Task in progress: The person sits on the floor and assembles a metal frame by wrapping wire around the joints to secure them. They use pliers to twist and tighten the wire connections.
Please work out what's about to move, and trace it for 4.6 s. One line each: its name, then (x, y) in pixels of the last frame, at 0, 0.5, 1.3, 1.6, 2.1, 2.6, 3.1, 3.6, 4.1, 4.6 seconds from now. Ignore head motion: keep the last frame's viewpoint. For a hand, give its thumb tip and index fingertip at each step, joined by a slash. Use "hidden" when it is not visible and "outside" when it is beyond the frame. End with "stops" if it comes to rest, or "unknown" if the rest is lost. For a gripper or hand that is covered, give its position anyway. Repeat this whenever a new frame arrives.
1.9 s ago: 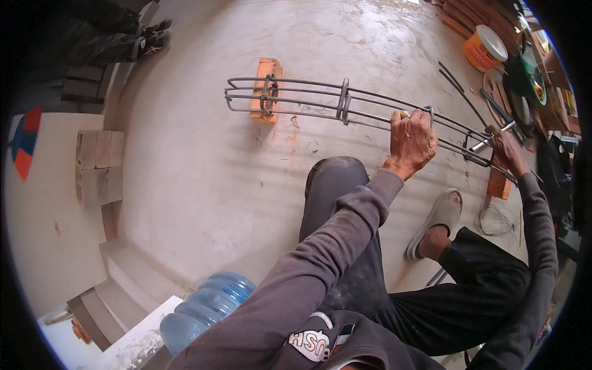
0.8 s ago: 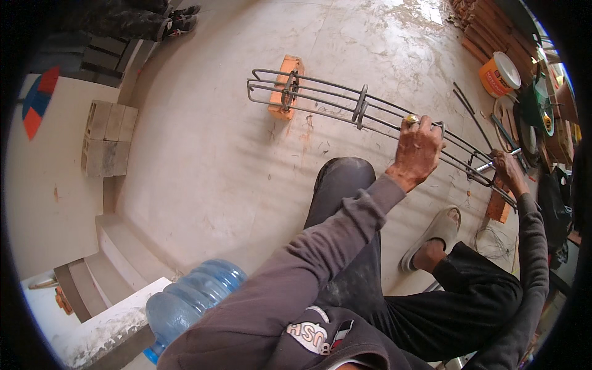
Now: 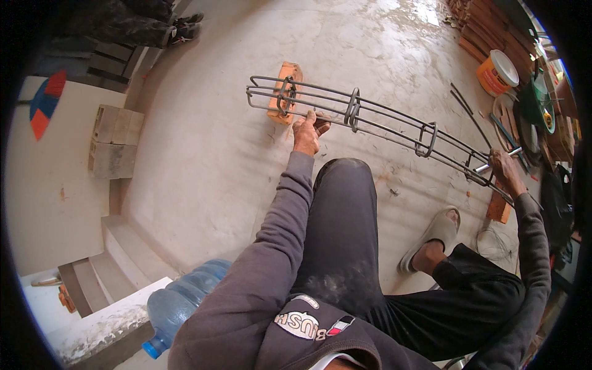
left hand: (309, 109)/(318, 114) (308, 111)/(316, 116) (273, 117)/(267, 117) (277, 111)/(275, 112) (337, 98)/(351, 88) (346, 93)/(359, 87) (350, 94)/(362, 87) (342, 101)/(342, 91) (351, 122)/(346, 111) (349, 120)/(347, 110)
right hand: (495, 160)/(497, 160) (487, 159)/(491, 160) (487, 161)/(490, 161) (486, 157)/(491, 158) (486, 158)/(491, 159) (491, 135)/(495, 137) (362, 149)/(368, 144) (351, 136)/(354, 134) (349, 125)/(349, 130) (350, 126)/(349, 131)

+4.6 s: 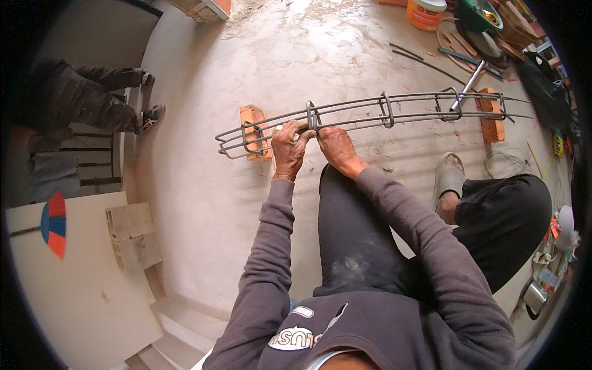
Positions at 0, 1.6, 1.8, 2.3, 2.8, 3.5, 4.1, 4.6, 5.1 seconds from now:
steel rebar cage frame: (353, 113) (353, 114) (357, 109) (360, 107) (371, 108) (365, 108) (366, 111) (351, 109) (351, 109)
dark metal pliers: hidden hidden hidden hidden hidden hidden (481, 219) (485, 189) (486, 159)
left hand: (313, 131)/(308, 125) (299, 109)/(306, 100) (303, 107)/(311, 98) (300, 108)/(308, 97) (304, 107)/(314, 96) (301, 107)/(309, 96) (298, 108)/(308, 95) (288, 110)/(298, 96) (284, 113)/(294, 95)
right hand: (319, 135)/(321, 139) (336, 74)/(342, 80) (398, 66)/(403, 71) (387, 90)/(385, 92) (424, 54)/(424, 53) (481, 226)/(482, 224) (472, 242)/(474, 239) (467, 188)/(476, 179) (478, 186)/(487, 169)

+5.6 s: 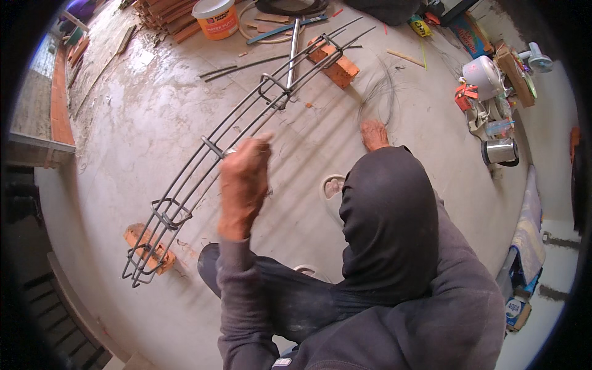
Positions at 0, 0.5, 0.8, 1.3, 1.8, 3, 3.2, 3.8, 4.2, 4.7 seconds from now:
bundle of thin tie wire: (376, 100) (342, 134) (282, 173) (277, 183) (280, 189) (292, 182) (290, 183) (284, 187) (288, 178) (317, 149)
dark metal pliers: (367, 122) (380, 147) stops
left hand: (264, 154)/(267, 138) (306, 168)/(305, 166) (306, 160)/(309, 163) (317, 166)/(313, 169) (320, 171)/(317, 173) (317, 164)/(316, 170) (318, 166)/(316, 171) (318, 171)/(316, 176) (318, 162)/(318, 165) (301, 155)/(304, 157)
right hand: (366, 132)/(366, 126) (338, 157)/(337, 151) (326, 174)/(323, 169) (321, 170)/(319, 172) (322, 169)/(324, 172) (321, 172)/(324, 174) (319, 175)/(323, 176) (322, 175)/(325, 177) (328, 174)/(330, 172) (351, 158)/(355, 158)

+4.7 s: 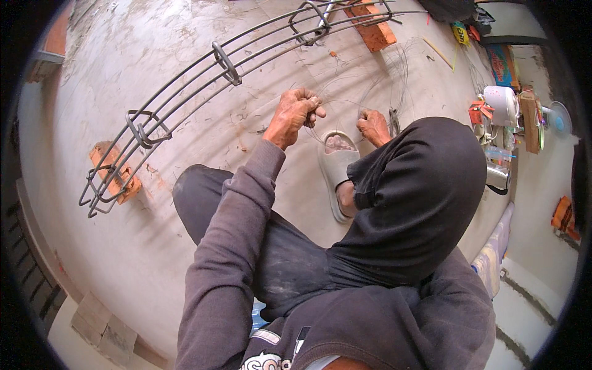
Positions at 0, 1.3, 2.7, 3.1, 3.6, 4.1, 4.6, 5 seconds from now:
bundle of thin tie wire: (381, 85) (448, 68) hidden hidden hidden hidden hidden hidden
length of thin tie wire: (335, 100) (222, 33) (212, 18) (205, 69) (211, 38) (205, 36) (227, 66) (227, 57)
left hand: (320, 99)/(321, 102) (56, 74)/(61, 68) (64, 75)/(78, 41) (84, 66)/(105, 35) (105, 55)/(124, 28) (114, 45)/(129, 21) (112, 59)/(123, 43) (143, 39)/(151, 27)
right hand: (362, 122)/(364, 124) (438, 71)/(434, 59) outside (334, 81)/(328, 87) (339, 10)/(343, 10) outside/(363, 3) (352, 70)/(353, 70) (310, 85)/(293, 81)

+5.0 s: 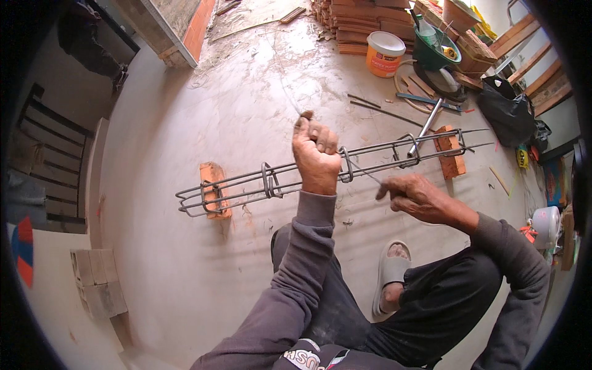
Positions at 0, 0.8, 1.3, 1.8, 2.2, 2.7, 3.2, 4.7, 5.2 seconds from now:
length of thin tie wire: (356, 166) (367, 151) (368, 140) (361, 135) (365, 167) (388, 169) (394, 144) (416, 203) (411, 190)
left hand: (301, 118)/(308, 112) (298, 114)/(301, 111) (300, 113)/(305, 112) (296, 115)/(301, 115) (295, 111)/(304, 106) (340, 117)/(349, 114) (332, 113)/(338, 109) (386, 133)/(391, 136) (397, 137)/(401, 143)
right hand: (400, 205)/(390, 199) (432, 161)/(432, 161) (450, 127)/(449, 128) (451, 140)/(448, 145) (429, 209)/(432, 211) (412, 183)/(406, 186) (431, 165)/(432, 167) (402, 187)/(396, 193) (418, 141)/(410, 135)

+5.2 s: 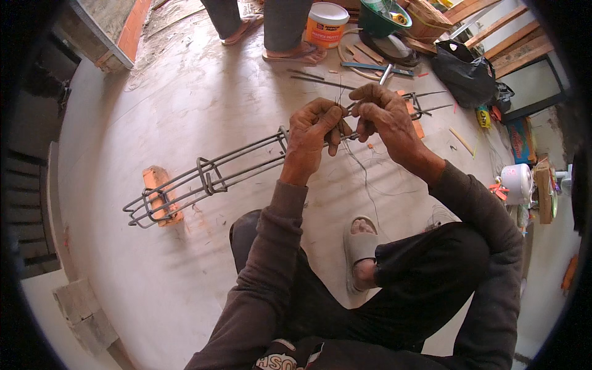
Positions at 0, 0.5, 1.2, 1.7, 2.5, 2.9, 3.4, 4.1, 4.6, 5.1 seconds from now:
length of thin tie wire: (361, 164) (369, 165) (372, 167) (367, 166) (375, 134) (353, 152) (365, 130) (371, 130) (348, 163) (368, 136)
left hand: (336, 107)/(343, 114) (348, 112)/(354, 119) (339, 109)/(340, 115) (330, 108)/(334, 109) (314, 103)/(321, 102) (306, 104)/(312, 104) (321, 103)/(331, 104) (317, 102)/(326, 102) (325, 105)/(333, 110) (330, 111)/(339, 114)
right hand: (361, 109)/(353, 104) (357, 110)/(353, 109) (352, 129)/(354, 129) (350, 135)/(349, 137) (368, 122)/(369, 129) (351, 159)/(358, 168) (365, 136)/(370, 143) (375, 132)/(379, 140) (354, 172)/(365, 181) (369, 132)/(373, 140)

